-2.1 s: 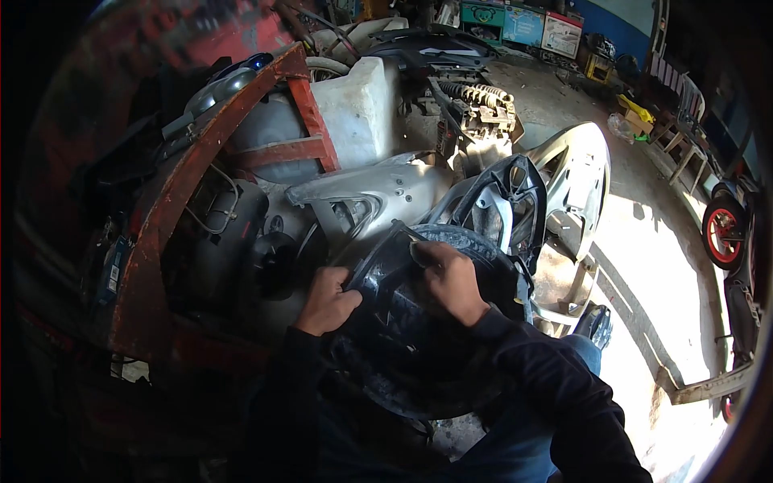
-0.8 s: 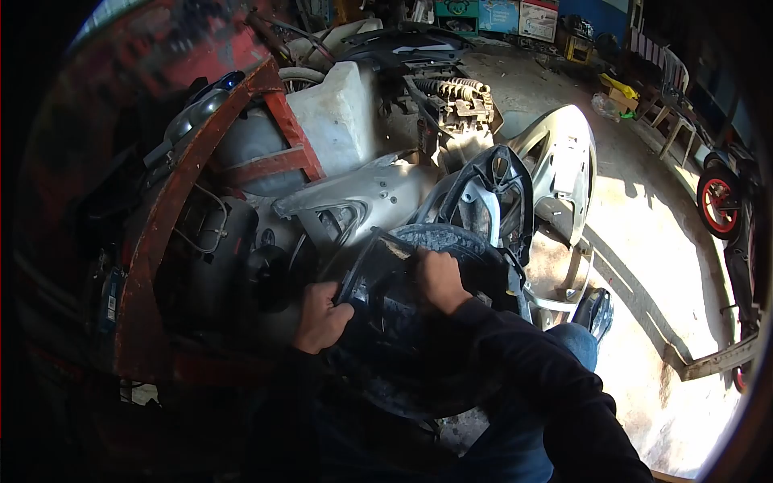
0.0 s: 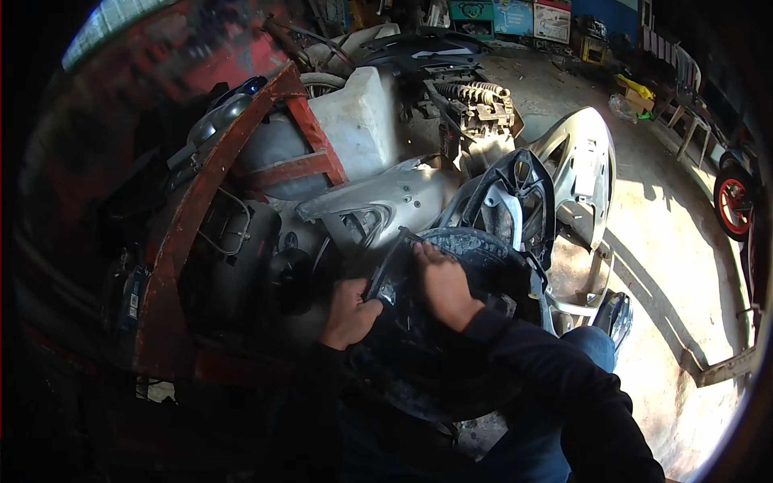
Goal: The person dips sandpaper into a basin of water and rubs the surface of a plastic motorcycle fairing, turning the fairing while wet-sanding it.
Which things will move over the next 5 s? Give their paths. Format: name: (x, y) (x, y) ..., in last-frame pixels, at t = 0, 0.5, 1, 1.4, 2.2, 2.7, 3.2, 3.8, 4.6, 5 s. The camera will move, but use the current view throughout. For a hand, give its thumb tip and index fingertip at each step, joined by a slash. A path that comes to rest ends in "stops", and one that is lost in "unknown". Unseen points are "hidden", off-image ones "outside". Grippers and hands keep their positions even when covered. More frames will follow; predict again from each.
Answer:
black plastic motorcycle fairing: (411, 316) (407, 316) (408, 316) (405, 320) (416, 312) (412, 312) (413, 316) (413, 315) (395, 309) (399, 292)
piece of sandpaper: (419, 248) (409, 248) (413, 250) (405, 269) (424, 241) (415, 243) (427, 253) (426, 255) (409, 281) (448, 263)
left hand: (373, 301)/(368, 303) (375, 300)/(371, 301) (381, 295)/(378, 296) (377, 300)/(373, 300) (374, 304)/(365, 304) (374, 298)/(368, 299) (369, 303)/(363, 305) (369, 304)/(368, 306) (365, 290)/(364, 291) (328, 288)/(330, 288)
right hand: (412, 283)/(410, 252) (409, 289)/(399, 261) (403, 293)/(401, 264) (408, 289)/(401, 258) (423, 271)/(415, 241) (422, 278)/(409, 252) (434, 273)/(421, 257) (441, 268)/(431, 260) (415, 310)/(399, 291) (456, 271)/(447, 256)

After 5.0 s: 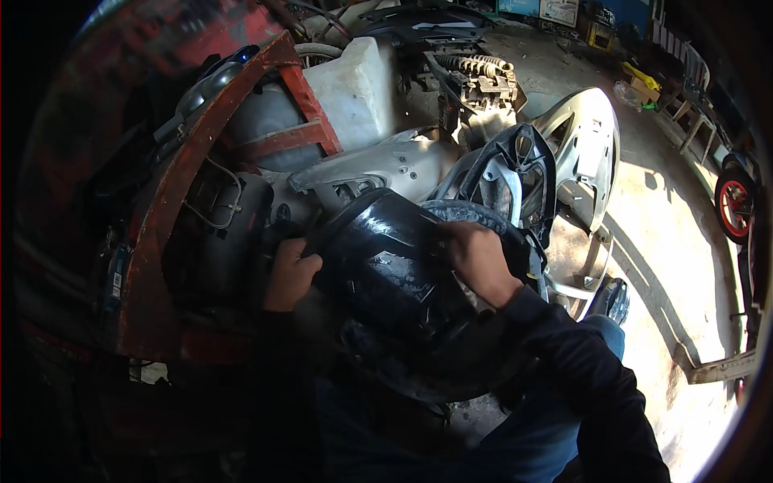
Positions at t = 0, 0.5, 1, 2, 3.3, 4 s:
black plastic motorcycle fairing: (393, 266) (394, 272) (395, 273) (400, 273) (386, 285) (409, 267)
piece of sandpaper: (444, 235) (449, 215) (412, 217) (413, 218) (395, 226) (369, 267)
left hand: (317, 260)/(319, 260) (318, 261)/(333, 245) (351, 247)/(353, 247) (369, 239)/(370, 238) (368, 221)/(370, 233) (377, 228)/(389, 223)
right hand: (453, 244)/(444, 228) (470, 232)/(460, 213) (426, 238)/(418, 211) (421, 229)/(414, 212) (403, 249)/(389, 228) (366, 292)/(351, 275)

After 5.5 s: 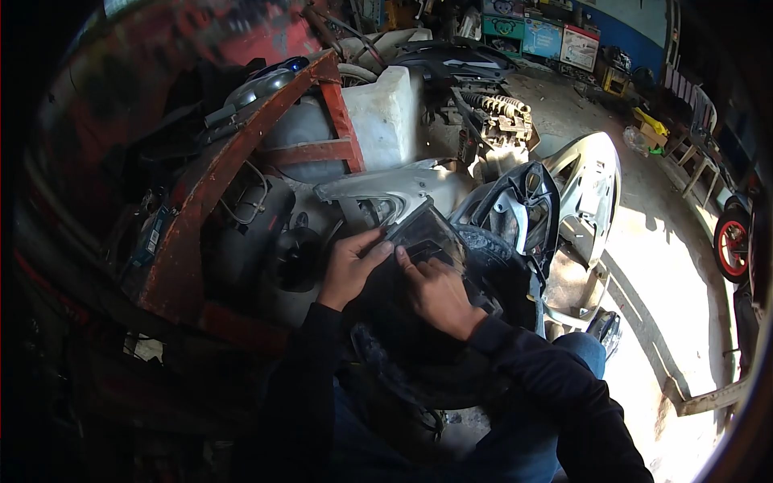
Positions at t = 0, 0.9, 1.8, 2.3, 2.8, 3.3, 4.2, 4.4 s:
piece of sandpaper: (408, 257) (416, 255) (421, 245) (416, 256) (412, 264) (410, 269) (428, 251) (437, 253)
left hand: (388, 245)/(389, 229) (399, 256)/(407, 249) (396, 262)/(403, 255) (398, 260)/(405, 254) (399, 259)/(405, 250) (399, 259)/(405, 250) (403, 259)/(408, 251) (405, 256)/(410, 246)
right hand: (411, 288)/(403, 249) (411, 259)/(416, 256) (413, 251)/(420, 255) (409, 257)/(416, 263) (412, 260)/(417, 265) (409, 261)/(416, 267) (419, 258)/(427, 263) (429, 257)/(435, 263)

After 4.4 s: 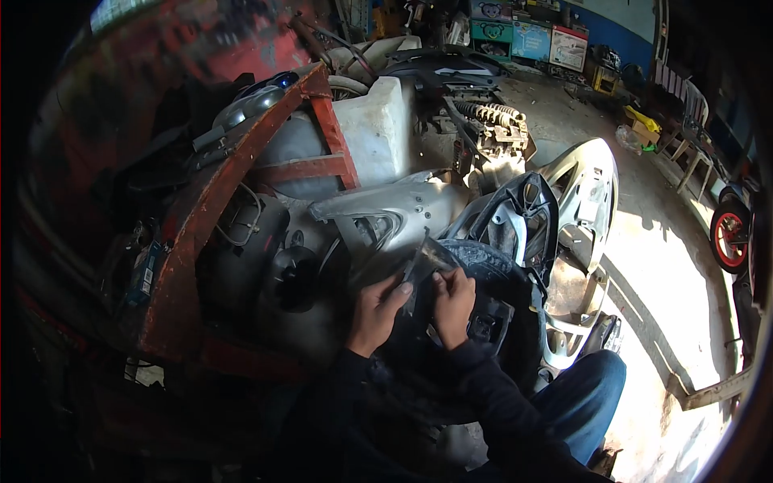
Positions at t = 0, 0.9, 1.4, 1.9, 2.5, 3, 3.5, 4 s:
black plastic motorcycle fairing: (420, 324) (418, 325) (418, 329) (410, 332) (394, 281) (452, 295) (404, 292) (409, 298)
piece of sandpaper: (440, 277) (420, 292) (423, 293) (441, 302) (435, 275) (464, 341) (487, 327) hidden
left hand: (409, 286)/(413, 273) (404, 282)/(411, 272) (411, 286)/(414, 275) (370, 304)/(370, 284) (339, 351)/(340, 329) (420, 350)/(431, 347) (432, 349)/(436, 347) (425, 352)/(429, 352)
right hand: (432, 281)/(438, 286) (426, 326)/(418, 283) (424, 328)/(417, 290) (446, 310)/(445, 291) (440, 285)/(432, 271) (463, 345)/(458, 337) (485, 334)/(490, 320) (481, 344)/(480, 339)

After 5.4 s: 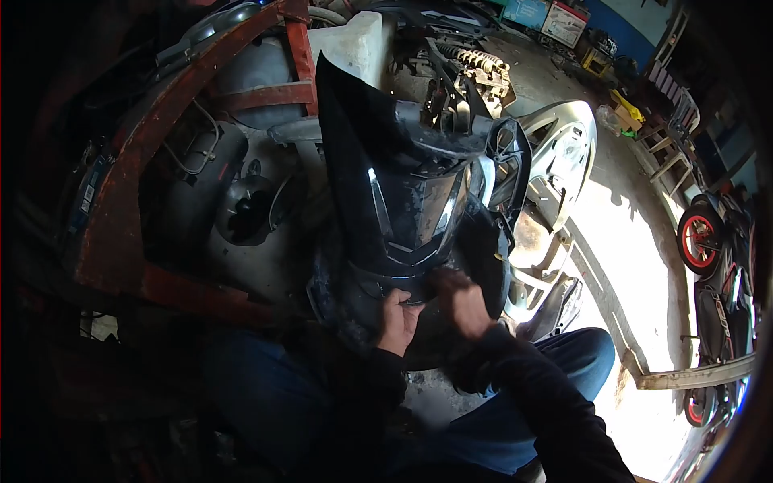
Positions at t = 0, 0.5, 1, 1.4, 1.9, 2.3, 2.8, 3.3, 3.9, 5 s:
black plastic motorcycle fairing: (402, 193) (382, 183) (378, 177) (370, 178) (372, 170) (371, 168) (358, 92) (355, 113) (334, 112) (353, 128)
piece of sandpaper: (437, 280) (427, 275) (423, 268) (444, 246) (444, 242) (436, 250) (474, 210) (425, 208) (418, 213) (420, 213)
left hand: (404, 293)/(415, 283) (395, 292)/(405, 278) (390, 288)/(399, 272) (387, 285)/(398, 266) (388, 281)/(397, 259) (386, 283)/(393, 259) (352, 230)/(365, 201) (348, 240)/(362, 219) (336, 235)/(347, 216) (362, 238)/(375, 218)
right hand: (443, 294)/(432, 277) (430, 293)/(420, 277) (428, 288)/(414, 268) (437, 282)/(425, 260) (441, 277)/(427, 254) (445, 272)/(426, 252) (482, 214)/(479, 202) (427, 210)/(442, 200) (440, 213)/(440, 202) (424, 241)/(406, 218)

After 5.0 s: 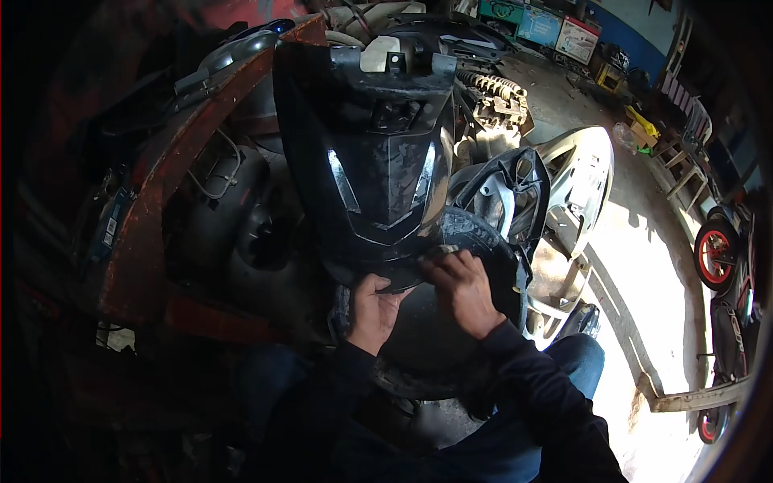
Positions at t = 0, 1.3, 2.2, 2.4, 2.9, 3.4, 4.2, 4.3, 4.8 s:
black plastic motorcycle fairing: (374, 169) (377, 164) (374, 164) (371, 169) (375, 166) (380, 164) (390, 161) (382, 166) (381, 160)
piece of sandpaper: (440, 255) (444, 255) (468, 243) (468, 246) (473, 247) (487, 243) (466, 252) (473, 245) (485, 241)
right hand: (443, 282)/(427, 260) (447, 274)/(437, 240) (439, 286)/(429, 257) (439, 278)/(432, 252) (435, 279)/(434, 256) (442, 271)/(443, 252) (429, 280)/(427, 263) (438, 271)/(436, 254) (442, 268)/(441, 248)

